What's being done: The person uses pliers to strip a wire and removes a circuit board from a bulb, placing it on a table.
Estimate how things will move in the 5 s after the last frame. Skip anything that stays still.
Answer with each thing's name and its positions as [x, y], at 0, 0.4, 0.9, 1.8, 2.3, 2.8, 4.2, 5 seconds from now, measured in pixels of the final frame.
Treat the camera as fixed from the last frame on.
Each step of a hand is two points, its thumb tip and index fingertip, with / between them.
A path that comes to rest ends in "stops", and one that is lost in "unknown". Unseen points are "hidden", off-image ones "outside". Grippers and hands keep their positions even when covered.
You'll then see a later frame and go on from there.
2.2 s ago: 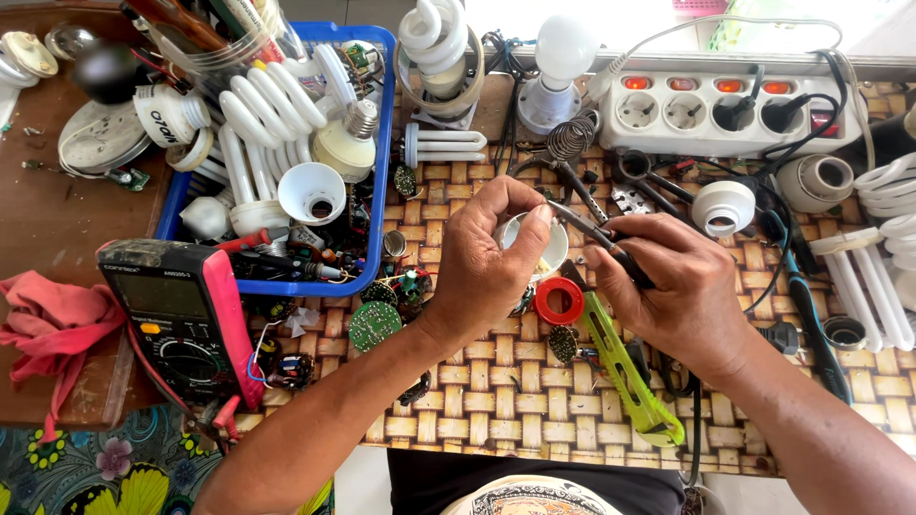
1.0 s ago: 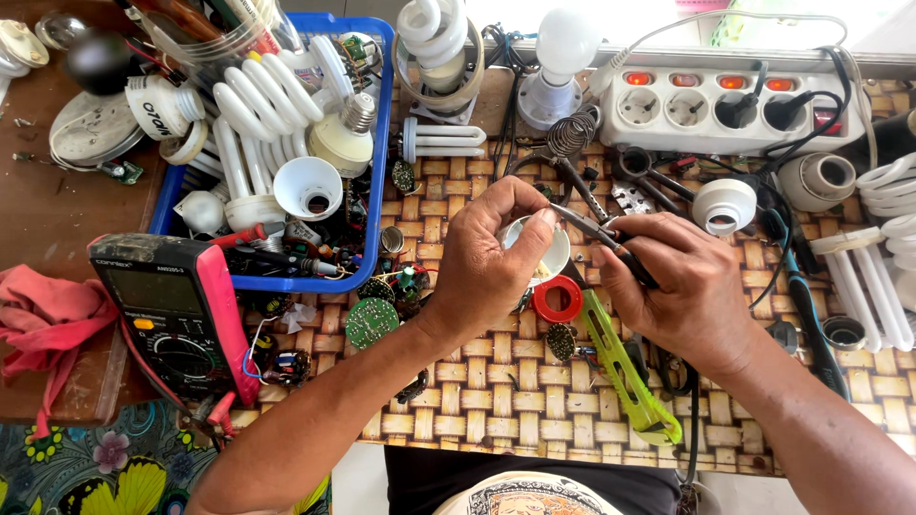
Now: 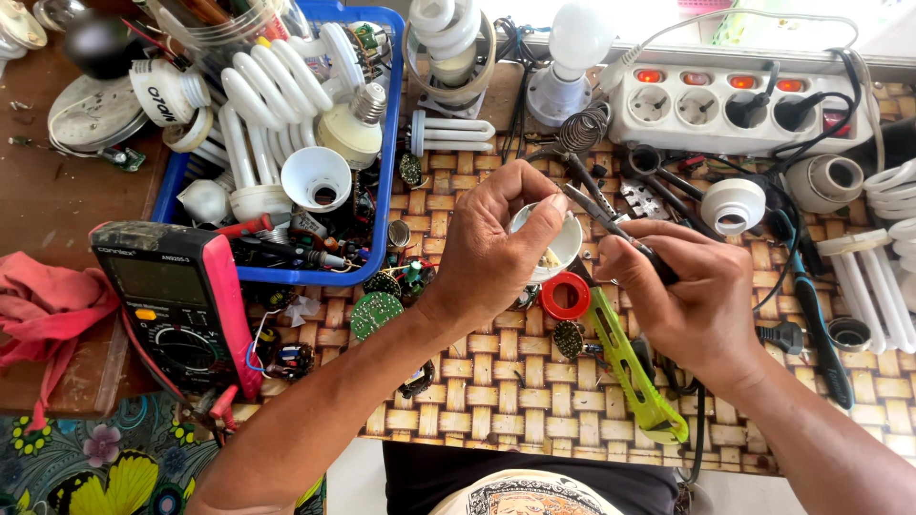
black-handled pliers: [615, 229] [726, 157] [613, 224] [646, 213] [599, 229] [560, 260] hidden hidden
white spiral bulb with open base: [550, 239] [551, 239] [541, 233] [535, 229] [498, 208] [487, 189] [458, 210] hidden
left hand: [559, 202]/[554, 217] [559, 202]/[559, 219] [522, 172]/[557, 211] [509, 164]/[558, 206] [446, 119]/[510, 155] [453, 111]/[496, 140] [424, 179]/[436, 164] [449, 200]/[458, 191]
right hand: [611, 246]/[602, 275] [711, 184]/[685, 209] [610, 240]/[624, 255] [636, 226]/[647, 245] [602, 258]/[617, 263] [554, 295]/[579, 271] [443, 217]/[473, 171] [456, 237]/[460, 212]

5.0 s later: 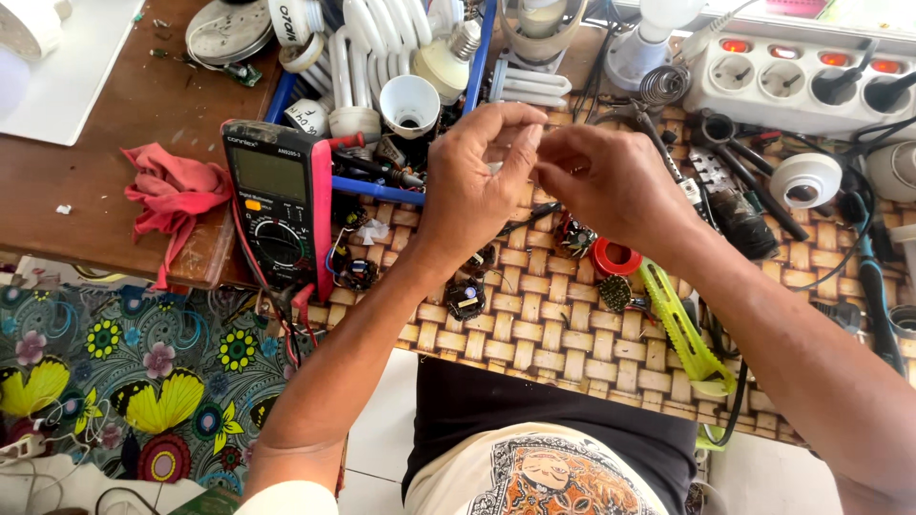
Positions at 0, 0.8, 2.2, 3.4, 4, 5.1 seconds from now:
round circuit board with green capacitor: [575, 236] [575, 236] [588, 206] [630, 152] [619, 134] [610, 154]
left hand: [534, 128]/[543, 122] [539, 194]/[542, 187] [556, 163]/[567, 169] [624, 170]/[641, 118] [611, 159]/[624, 98] [605, 164]/[629, 108]
right hand: [527, 175]/[533, 155] [557, 214]/[552, 207] [609, 198]/[607, 181] [655, 186]/[665, 174] [698, 167]/[674, 169] [652, 181]/[648, 162]

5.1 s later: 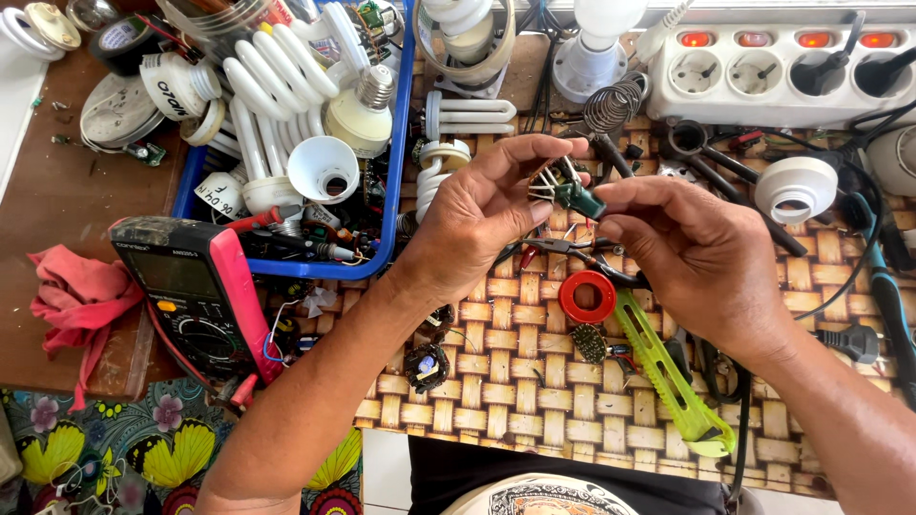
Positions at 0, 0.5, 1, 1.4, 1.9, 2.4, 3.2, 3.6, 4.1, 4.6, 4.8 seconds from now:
round circuit board with green capacitor: [564, 189] [564, 196] [571, 205] [575, 215] [574, 221] [579, 222] [577, 222] [581, 223] [583, 228] [556, 226] [549, 230]
left hand: [551, 213]/[566, 151] [559, 216]/[581, 153] [566, 228]/[594, 174] [563, 233]/[594, 186] [572, 240]/[600, 190] [582, 260]/[590, 199] [589, 265]/[578, 196] [590, 269]/[572, 208] [592, 286]/[567, 218] [594, 255]/[538, 221] [595, 263]/[535, 219]
right hand: [610, 222]/[603, 201] [614, 214]/[600, 198] [603, 227]/[604, 210] [594, 251]/[602, 204] [588, 243]/[599, 219] [611, 236]/[612, 216] [614, 236]/[614, 217] [619, 222]/[611, 204] [611, 220]/[609, 209] [602, 240]/[585, 226] [601, 239]/[581, 225]

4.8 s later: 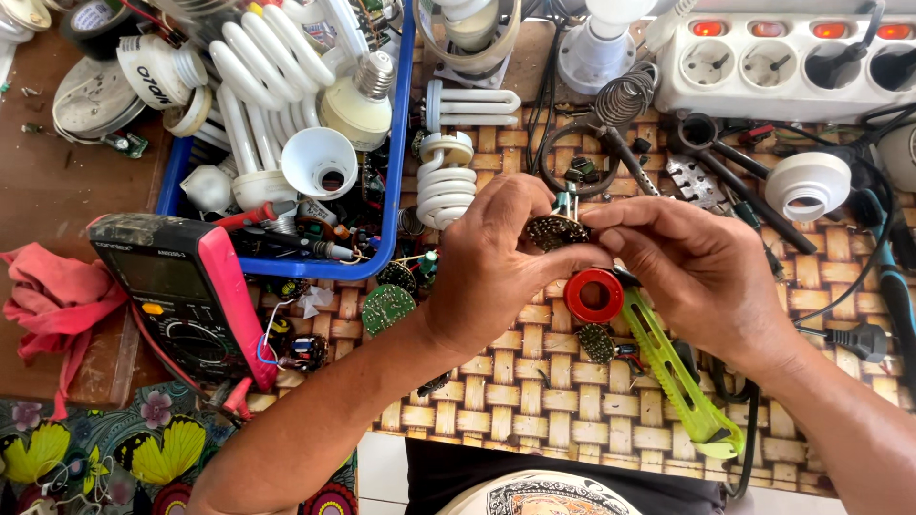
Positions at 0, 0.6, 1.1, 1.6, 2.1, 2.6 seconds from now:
round circuit board with green capacitor: [557, 227] [590, 216] [576, 224] [578, 215] [539, 181] [539, 181]
lime green utility knife: [677, 375] [677, 375] [677, 375] [677, 375] [677, 375] [659, 386]
left hand: [605, 262]/[543, 217] [581, 222]/[574, 203] [556, 186]/[579, 190] [573, 210]/[576, 209] [544, 182]/[539, 173] [542, 181]/[537, 177]
right hand: [610, 237]/[588, 222] [623, 223]/[617, 204] [609, 234]/[606, 220] [600, 238]/[598, 227] [717, 212]/[716, 197] [598, 284]/[593, 255]

